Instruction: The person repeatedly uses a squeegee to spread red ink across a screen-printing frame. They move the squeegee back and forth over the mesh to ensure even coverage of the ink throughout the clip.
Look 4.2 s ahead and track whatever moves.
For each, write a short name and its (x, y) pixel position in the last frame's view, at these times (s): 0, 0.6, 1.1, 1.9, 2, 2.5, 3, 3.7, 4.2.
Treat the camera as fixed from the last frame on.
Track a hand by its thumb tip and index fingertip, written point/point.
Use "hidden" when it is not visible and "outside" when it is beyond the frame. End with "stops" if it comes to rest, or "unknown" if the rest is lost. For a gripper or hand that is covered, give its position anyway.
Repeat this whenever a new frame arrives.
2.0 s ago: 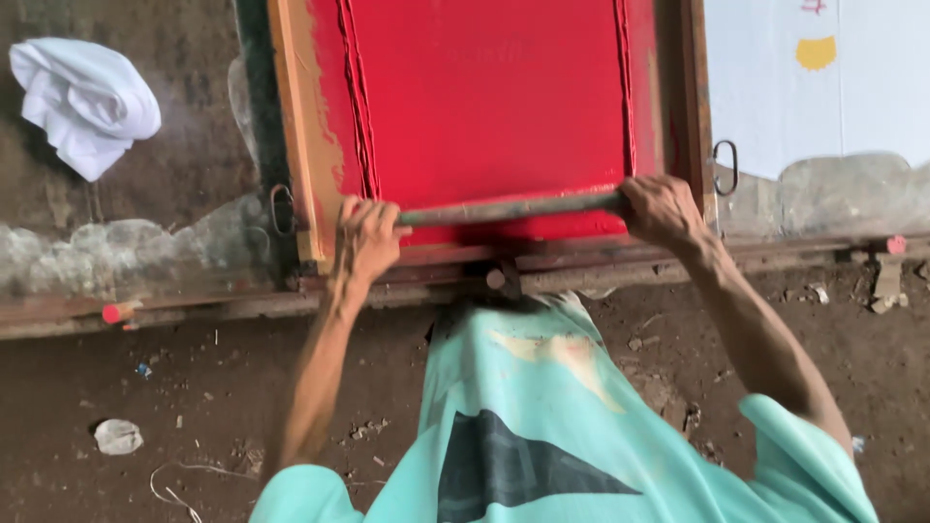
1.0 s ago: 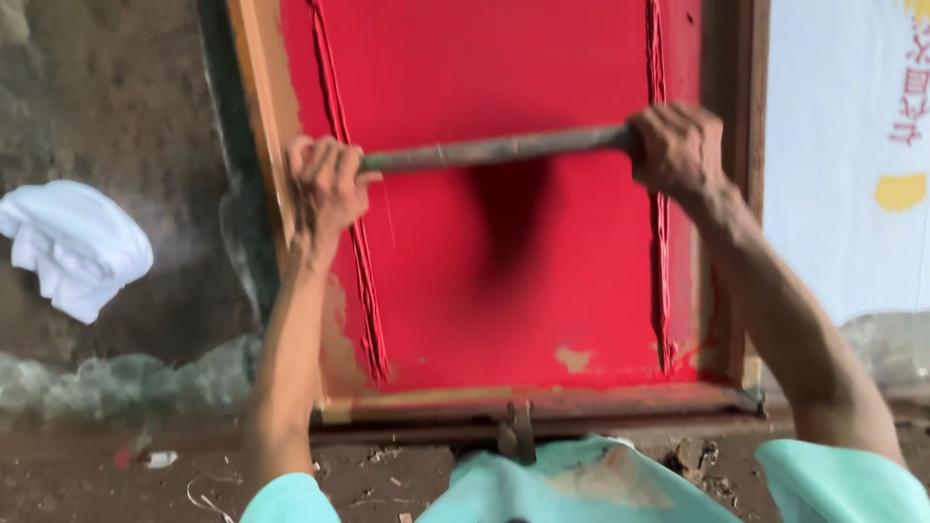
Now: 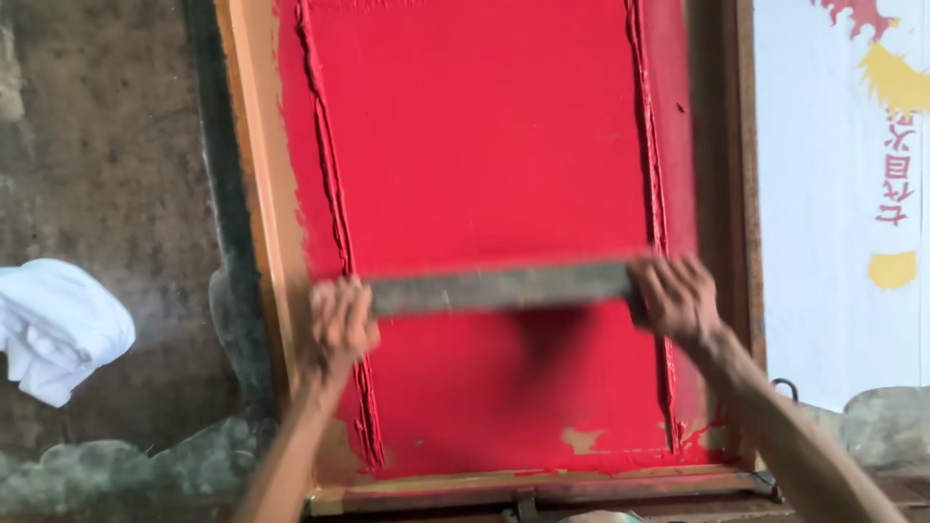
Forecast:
wooden squeegee: (504, 286) outside outside (529, 425) (531, 461) outside outside stops
wooden screen-printing frame with red ink: (501, 218) (501, 218) (501, 218) (501, 218) (501, 218) (501, 218) (485, 196) (556, 267) (551, 263)
left hand: (357, 304)/(362, 282) (334, 35)/(314, 20) (362, 16)/outside (424, 419)/(389, 407) (425, 452)/(389, 434) (434, 509)/(404, 485) (239, 389)/(248, 404) (213, 463)/(225, 450) (290, 426)/(268, 425)
right hand: (638, 285)/(639, 262) (620, 4)/outside outside (614, 394)/(651, 386) (617, 416)/(651, 412) (620, 491)/(650, 474) (764, 370)/(772, 370) outside/(907, 384) (848, 394)/(830, 387)

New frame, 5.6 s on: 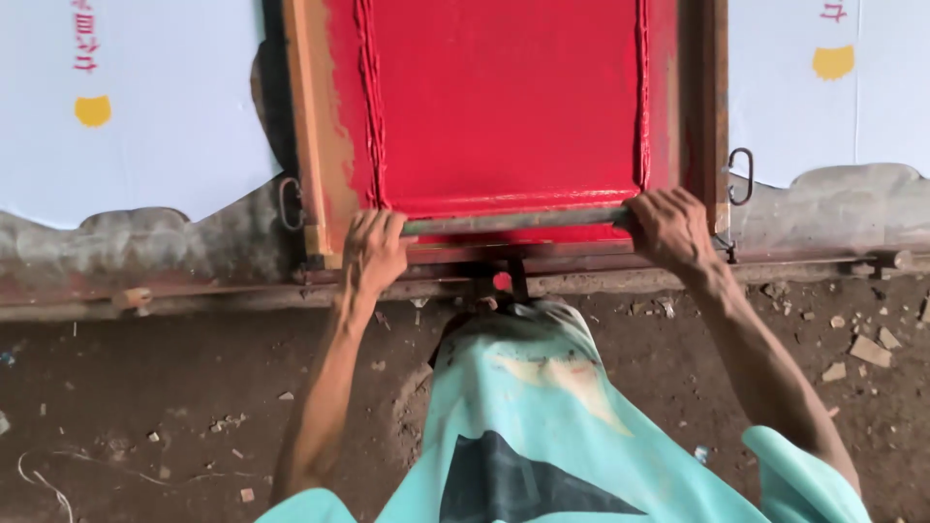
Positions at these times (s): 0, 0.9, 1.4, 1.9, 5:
wooden squeegee: (517, 221) (510, 117) outside outside outside
left hand: (414, 229)/(403, 219) (385, 164)/(398, 147) outside outside unknown
right hand: (624, 211)/(630, 204) (614, 142)/(608, 126) outside outside outside

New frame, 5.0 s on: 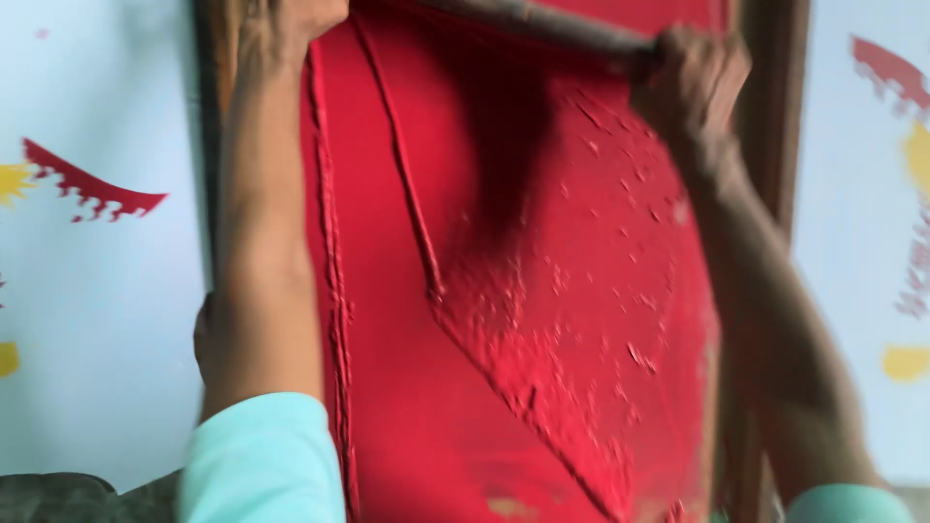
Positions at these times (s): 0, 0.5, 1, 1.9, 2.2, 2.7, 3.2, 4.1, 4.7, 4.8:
wooden squeegee: (509, 17) (425, 94) (452, 413) (499, 30) (507, 246) (494, 500) outside outside stops
wooden screen-printing frame with red ink: (506, 261) (506, 261) (506, 261) (506, 261) (506, 261) (506, 261) (506, 261) (509, 291) (554, 255) (541, 239)
right hand: (648, 59)/(667, 67) (562, 81)/(575, 74) (536, 319)/(542, 313) (648, 57)/(672, 59) (623, 252)/(658, 258) (602, 501)/(622, 493) outside (855, 461)/(823, 448) (819, 486)/(794, 484) (797, 485)/(777, 480)

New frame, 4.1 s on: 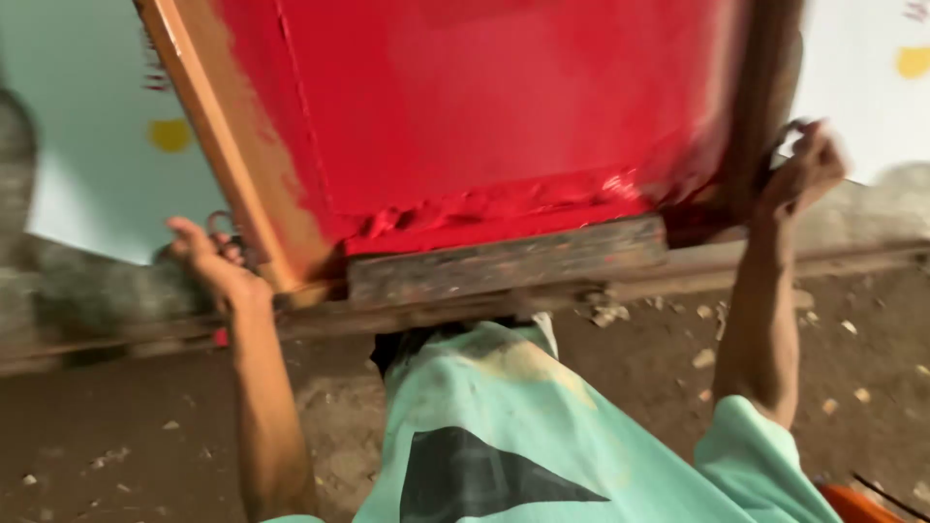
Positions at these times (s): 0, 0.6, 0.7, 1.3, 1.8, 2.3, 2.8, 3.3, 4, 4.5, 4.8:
wooden squeegee: (507, 259) (507, 259) (507, 259) (507, 259) (537, 254) (539, 249) (500, 19) outside (532, 193) outside outside
wooden screen-printing frame with red ink: (501, 123) (539, 92) (525, 80) (524, 87) (494, 111) stops
left hand: (176, 230)/(199, 236) (285, 231)/(266, 236) (286, 229)/(268, 233) (325, 257)/(304, 257) (420, 283)/(418, 263) (419, 259)/(418, 249) (383, 40)/(364, 29) outside (400, 215)/(403, 201) outside unknown
right hand: (816, 136)/(789, 143) (788, 163)/(768, 179) (770, 168)/(754, 182) (716, 202)/(738, 186) (649, 247)/(647, 236) (647, 233)/(650, 227) (618, 1)/outside outside (646, 197)/(644, 171) outside unknown

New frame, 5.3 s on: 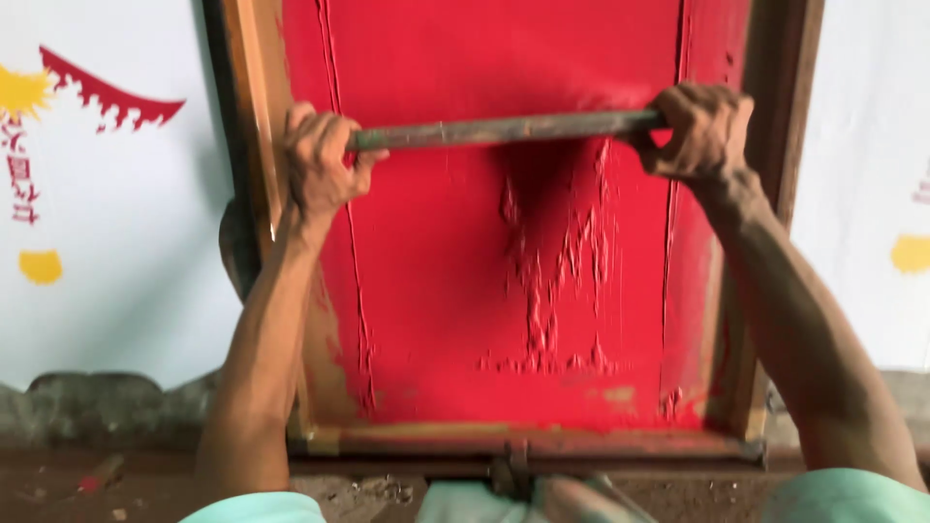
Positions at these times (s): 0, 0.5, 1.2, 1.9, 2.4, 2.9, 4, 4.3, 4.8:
wooden squeegee: (506, 129) (512, 422) (530, 482) (530, 482) (530, 482) (530, 482) (530, 457) (533, 452) (522, 208)
wooden screen-printing frame with red ink: (520, 196) (520, 196) (520, 196) (502, 206) (550, 218) (519, 178) stops
left hand: (393, 149)/(354, 145) (401, 405)/(381, 388) (366, 419)/(340, 391) (193, 387)/(223, 360) (208, 392)/(221, 383) (272, 342)/(252, 340) (413, 427)/(397, 424) (407, 427)/(402, 423) (391, 217)/(365, 210)
right hand: (621, 127)/(663, 126) (620, 405)/(634, 394) (654, 444)/(680, 425) (828, 352)/(812, 344) (868, 379)/(868, 363) (796, 346)/(792, 327) (650, 420)/(662, 417) (657, 428)/(658, 423) (647, 188)/(670, 191)

